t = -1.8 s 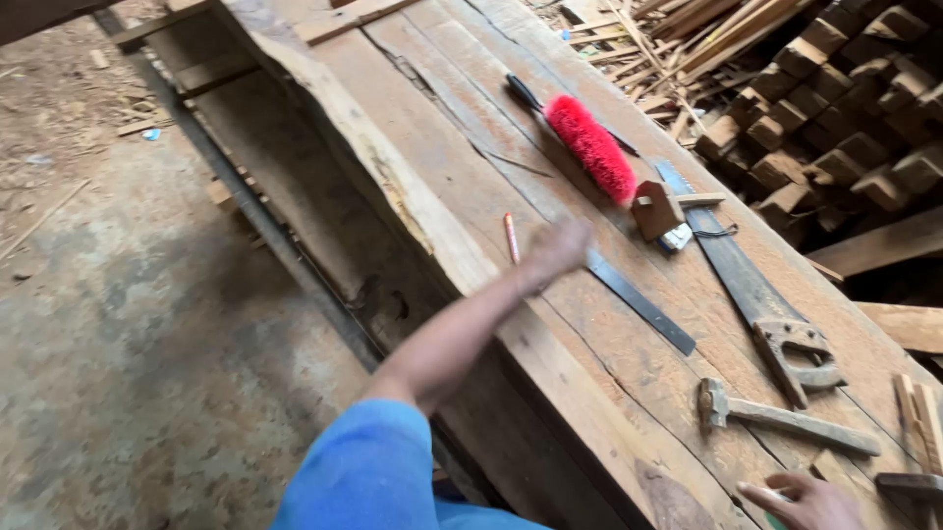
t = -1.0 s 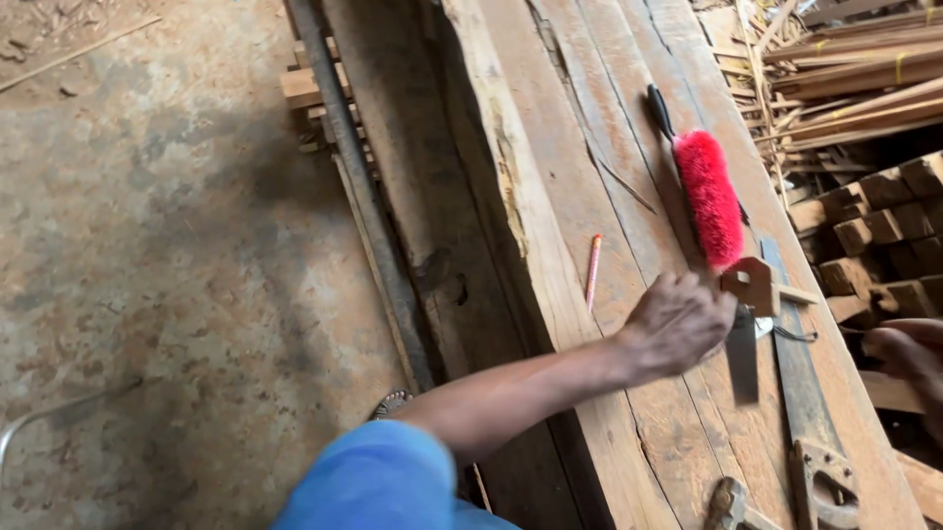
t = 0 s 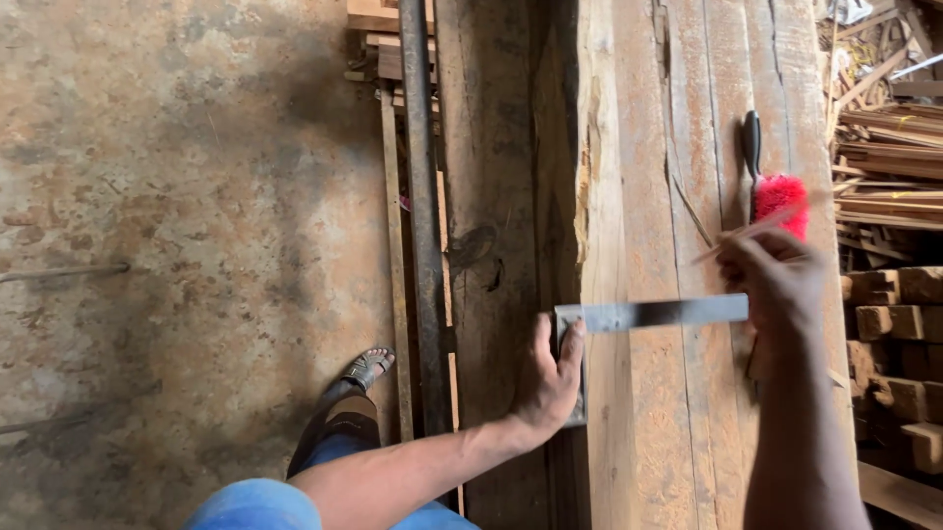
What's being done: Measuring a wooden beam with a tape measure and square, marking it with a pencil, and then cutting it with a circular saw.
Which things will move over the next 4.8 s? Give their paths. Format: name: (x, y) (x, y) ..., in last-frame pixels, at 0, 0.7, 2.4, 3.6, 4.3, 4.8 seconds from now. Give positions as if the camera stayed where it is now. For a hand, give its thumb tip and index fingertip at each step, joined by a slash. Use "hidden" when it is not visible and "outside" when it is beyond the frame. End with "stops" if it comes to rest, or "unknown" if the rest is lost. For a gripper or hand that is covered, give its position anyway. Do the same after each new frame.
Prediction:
metal try square: (619, 317) (614, 312) (673, 349) (500, 394) (417, 349) (437, 345)
pink pencil with orange end: (754, 230) (685, 287) outside outside (609, 312) (641, 320)
long wooden beam: (597, 353) (597, 353) (566, 370) (544, 415) stops
left hand: (580, 331)/(566, 326) (588, 314)/(581, 303) (572, 329)/(539, 307) (523, 347)/(527, 347) (515, 342)/(523, 339) (514, 348)/(520, 349)
right hand: (721, 245)/(721, 248) (646, 293)/(636, 285) outside outside (568, 309)/(561, 298) (589, 323)/(588, 311)

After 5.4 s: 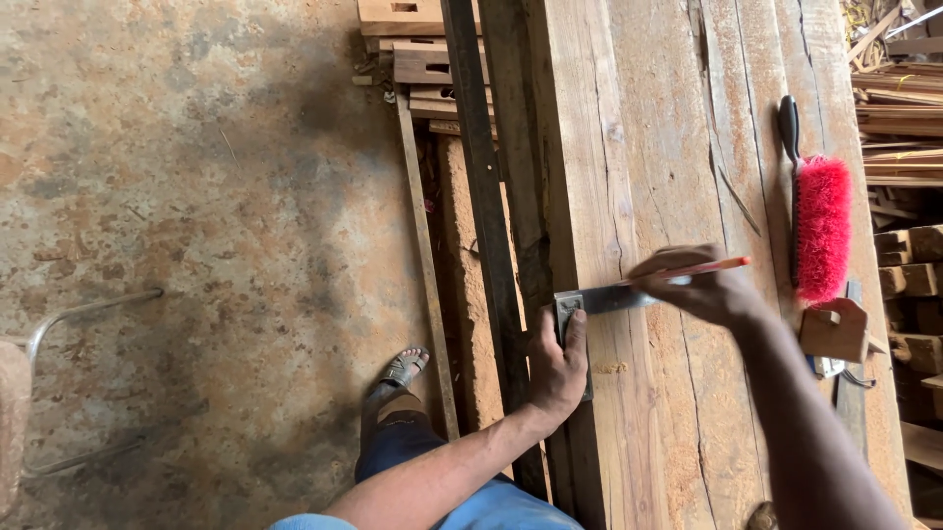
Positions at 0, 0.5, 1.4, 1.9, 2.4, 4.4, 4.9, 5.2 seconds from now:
metal try square: (607, 299) (616, 302) outside (772, 507) stops
pink pencil with orange end: (690, 269) (743, 292) outside outside outside hidden hidden hidden
left hand: (583, 315)/(581, 318) (587, 319)/(579, 315) outside outside outside outside outside outside
right hand: (636, 287)/(629, 279) (696, 293)/(694, 285) outside outside outside unknown

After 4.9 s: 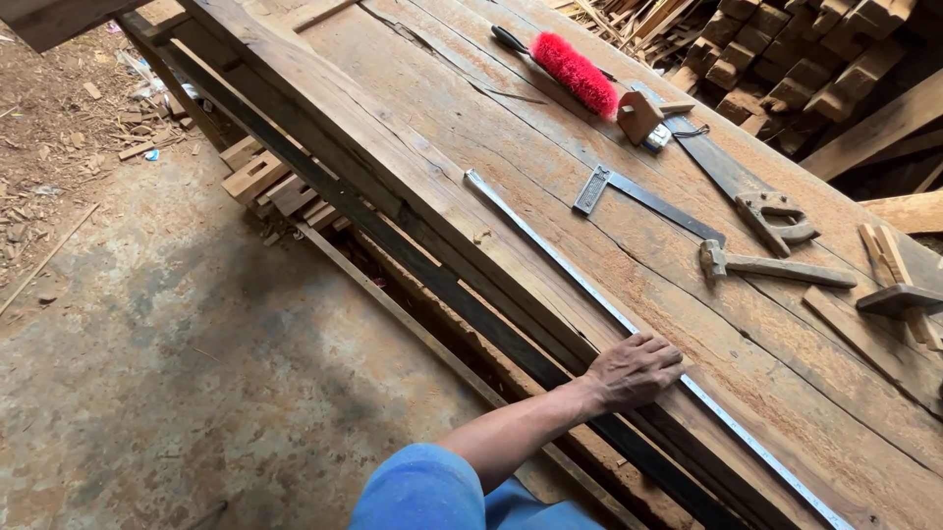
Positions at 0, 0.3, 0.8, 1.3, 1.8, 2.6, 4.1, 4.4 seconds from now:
green and white tape measure: (645, 342) (642, 338) (654, 354) (688, 385) (733, 427) (762, 464) (757, 463) (750, 458)
left hand: (671, 369)/(674, 363) (672, 369)/(681, 359) (674, 376)/(675, 370) (675, 377)/(682, 378) (689, 384)/(686, 377) outside outside outside

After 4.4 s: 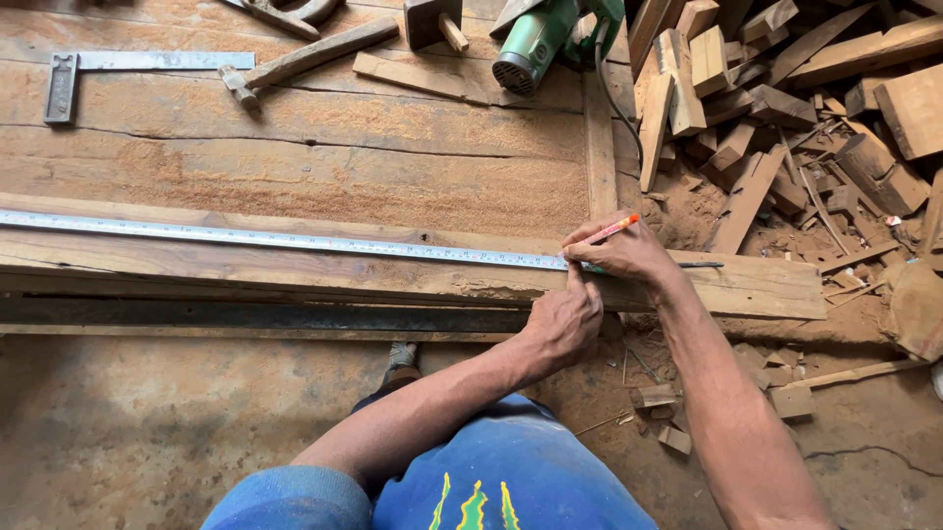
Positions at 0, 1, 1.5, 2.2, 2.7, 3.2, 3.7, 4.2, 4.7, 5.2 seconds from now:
metal try square: (133, 62) (133, 62) (133, 62) (133, 62) (269, 138) (411, 217) (561, 300) (565, 303) stops
pink pencil with orange end: (604, 234) (687, 245) (581, 186) (367, 140) (652, 177) (768, 357) (677, 363) (621, 293) (619, 283) (618, 282)
green and white tape measure: (361, 247) (634, 237) (541, 200) (360, 148) (361, 97) stops
left hand: (590, 311)/(577, 290) (511, 246)/(544, 216) (379, 184)/(368, 195) (133, 37)/(111, 32) unknown
right hand: (568, 254)/(569, 245) (635, 259)/(644, 221) (531, 202)/(539, 165) (353, 144)/(372, 119) (633, 157)/(652, 143) (745, 331)/(740, 321) (646, 341)/(639, 326) (600, 283)/(600, 271) (604, 273)/(606, 257) (602, 271)/(603, 256)

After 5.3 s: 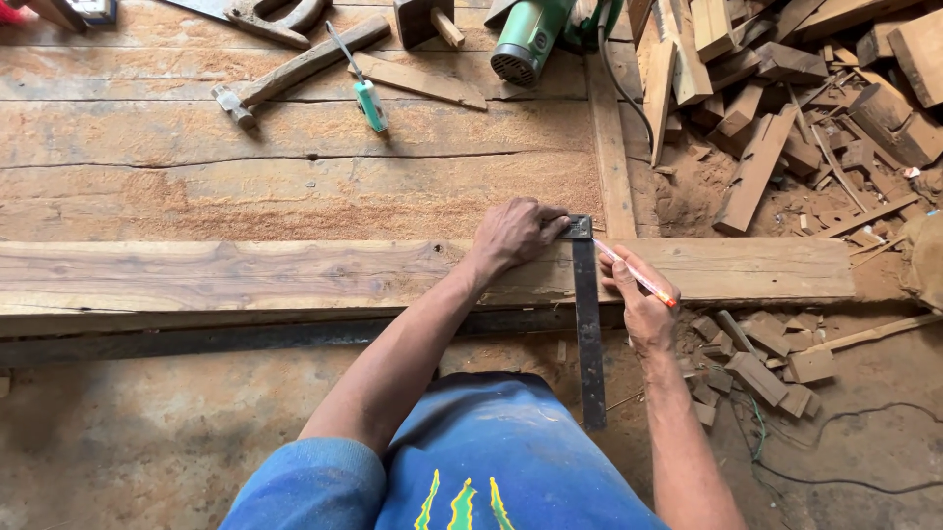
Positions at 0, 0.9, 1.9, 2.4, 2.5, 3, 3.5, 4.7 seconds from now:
metal try square: (586, 294) (586, 293) (421, 185) (336, 153) stops
pink pencil with orange end: (635, 272) (642, 333) (750, 348) (437, 274) (436, 260) (557, 227) (521, 173) (521, 173)
long wooden beam: (390, 277) (390, 277) (390, 277) (362, 306) (355, 302) (460, 265) (487, 265) (367, 263)
green circular saw: (542, 32) (542, 32) (542, 32) (542, 32) (542, 32) (542, 32) (542, 32) (637, 35)
left hand: (567, 221)/(563, 213) (566, 223)/(560, 213) (364, 172)/(357, 190) (275, 329)/(325, 264) (276, 322)/(329, 266) (391, 277)/(446, 232) (463, 302)/(487, 221) (451, 303)/(466, 219)
right hand: (618, 263)/(617, 247) (626, 325)/(621, 309) (711, 324)/(702, 303) (439, 336)/(428, 245) (450, 320)/(423, 249) (555, 286)/(535, 210) (602, 90)/(597, 81) (687, 10)/(679, 18)

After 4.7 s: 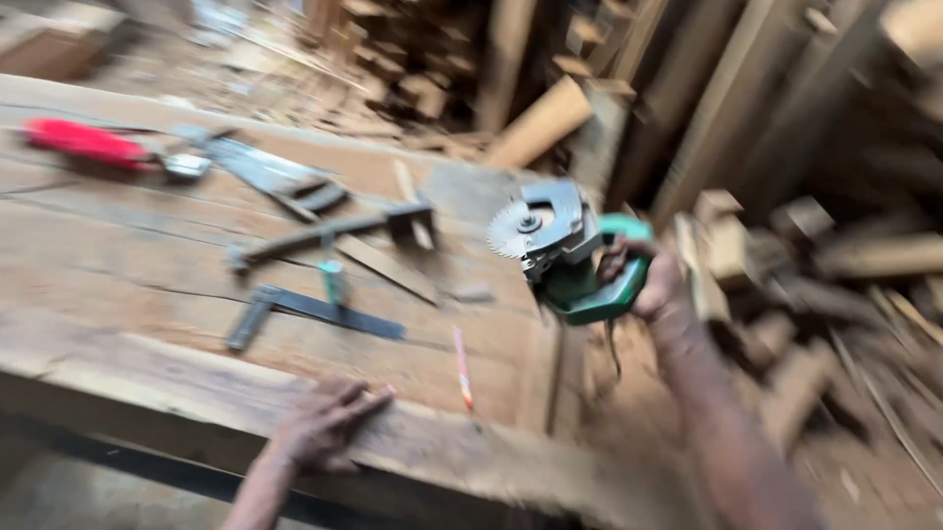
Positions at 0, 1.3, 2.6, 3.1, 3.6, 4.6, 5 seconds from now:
long wooden beam: (287, 412) (410, 380) (371, 367) (374, 368) (365, 362) (348, 369) (348, 372)
green circular saw: (572, 253) outside outside outside outside (683, 495) (674, 431)
left hand: (355, 474)/(392, 388) (384, 434)/(406, 354) (394, 435)/(410, 345) (394, 435)/(411, 345) (397, 429)/(414, 341) (395, 435)/(406, 350) (391, 438)/(409, 351)
right hand: (623, 239)/(617, 244) outside outside outside (754, 526)/(782, 499) (749, 469)/(766, 446) (734, 398)/(749, 377)

